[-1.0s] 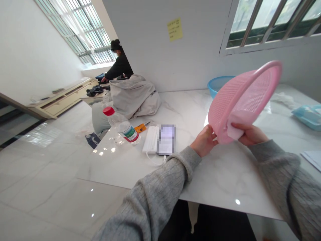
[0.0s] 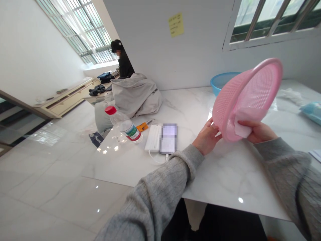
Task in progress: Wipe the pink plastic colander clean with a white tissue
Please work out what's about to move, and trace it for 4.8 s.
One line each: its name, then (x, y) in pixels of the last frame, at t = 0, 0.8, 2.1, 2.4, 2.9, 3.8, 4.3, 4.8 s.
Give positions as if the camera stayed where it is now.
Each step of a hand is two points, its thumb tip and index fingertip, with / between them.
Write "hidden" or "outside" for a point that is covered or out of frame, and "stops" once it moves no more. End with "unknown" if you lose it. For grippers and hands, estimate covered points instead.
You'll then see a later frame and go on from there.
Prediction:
pink plastic colander: (247, 99) (248, 101) (252, 96) (255, 97) (252, 98) (251, 96) (245, 97) (250, 104)
white tissue: (243, 125) hidden (235, 136) (244, 125) (243, 127) (243, 125) (234, 127) (245, 130)
left hand: (221, 126)/(220, 117) (221, 127)/(216, 114) (228, 124)/(222, 120) (220, 123)/(216, 114) (224, 126)/(224, 116) (222, 125)/(219, 114) unknown

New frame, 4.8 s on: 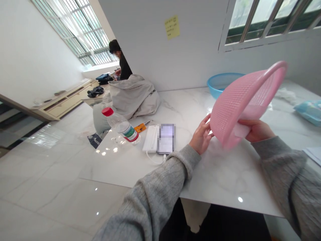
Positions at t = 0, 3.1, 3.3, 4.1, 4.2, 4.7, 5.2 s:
pink plastic colander: (246, 103) (247, 97) (248, 98) (238, 96) (238, 96) (240, 97) (234, 103)
white tissue: (242, 129) hidden (261, 112) (244, 120) (243, 121) (248, 120) (246, 124)
left hand: (212, 122)/(213, 115) (222, 130)/(220, 122) (222, 129)/(219, 122) (225, 125)/(224, 129) (224, 125)/(223, 129) (220, 123)/(208, 116) (214, 121)/(210, 115)

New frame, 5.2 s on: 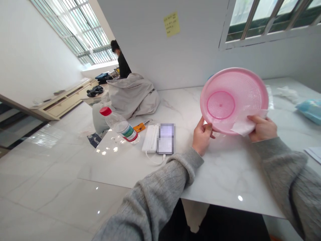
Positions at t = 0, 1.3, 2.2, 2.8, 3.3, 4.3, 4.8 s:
pink plastic colander: (234, 101) (234, 97) (228, 102) (226, 98) (227, 102) (225, 102) (225, 95)
white tissue: (246, 123) (244, 122) (242, 122) (238, 121) (243, 123) (240, 123) (238, 123)
left hand: (213, 120)/(210, 114) (221, 123)/(211, 112) (207, 115)/(202, 112) (223, 124)/(215, 118) (211, 118)/(202, 113) (206, 117)/(203, 115) (235, 135)/(216, 115)
right hand: (245, 117)/(254, 112) (243, 116)/(251, 112) (242, 117)/(246, 113) (236, 116)/(240, 112) (242, 117)/(247, 113) (239, 118)/(242, 114) (236, 116)/(235, 111)

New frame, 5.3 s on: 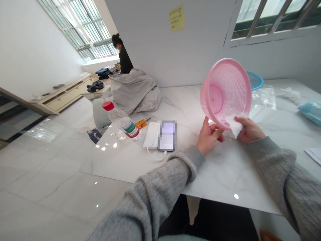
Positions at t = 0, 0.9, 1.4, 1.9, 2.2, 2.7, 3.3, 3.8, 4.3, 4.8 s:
pink plastic colander: (226, 94) (228, 98) (228, 95) (234, 94) (230, 94) (228, 100) (227, 95) (227, 101) (227, 96) (225, 103)
left hand: (229, 127)/(216, 114) (229, 131)/(218, 117) (218, 121)/(212, 112) (225, 126)/(209, 113) (229, 130)/(217, 115) (212, 119)/(201, 110) (228, 128)/(218, 115) (204, 116)/(203, 111) (228, 129)/(216, 115) (205, 117)/(210, 117)
right hand: (232, 118)/(235, 115) (239, 117)/(243, 113) (236, 117)/(239, 114) (240, 116)/(245, 113) (237, 116)/(240, 112) (239, 117)/(243, 114) (236, 116)/(236, 113) (239, 117)/(242, 114) (235, 116)/(239, 113) (238, 118)/(241, 115)

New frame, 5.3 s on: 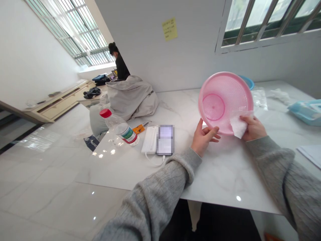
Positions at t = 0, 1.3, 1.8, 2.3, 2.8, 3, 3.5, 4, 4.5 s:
pink plastic colander: (226, 103) (233, 98) (230, 99) (237, 97) (239, 96) (235, 99) stops
left hand: (221, 126)/(209, 117) (224, 130)/(211, 116) (222, 129)/(211, 117) (224, 130)/(209, 114) (228, 134)/(216, 121) (229, 133)/(223, 130) (221, 128)/(215, 126) (219, 126)/(208, 119) (224, 130)/(215, 123)

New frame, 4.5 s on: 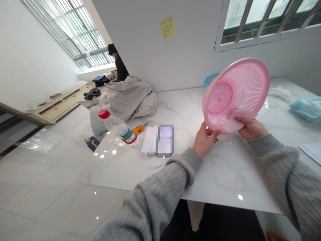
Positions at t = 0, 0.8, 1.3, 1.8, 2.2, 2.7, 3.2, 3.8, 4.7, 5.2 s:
pink plastic colander: (236, 95) (235, 95) (239, 94) (236, 94) (230, 99) (235, 95) (233, 98) (236, 95) (234, 96) (233, 95)
left hand: (224, 129)/(215, 122) (216, 124)/(210, 123) (218, 125)/(212, 124) (213, 123)/(208, 118) (207, 119)/(202, 115) (226, 131)/(218, 120) (208, 120)/(203, 114) (225, 129)/(216, 118) (209, 120)/(204, 113) (231, 130)/(226, 126)

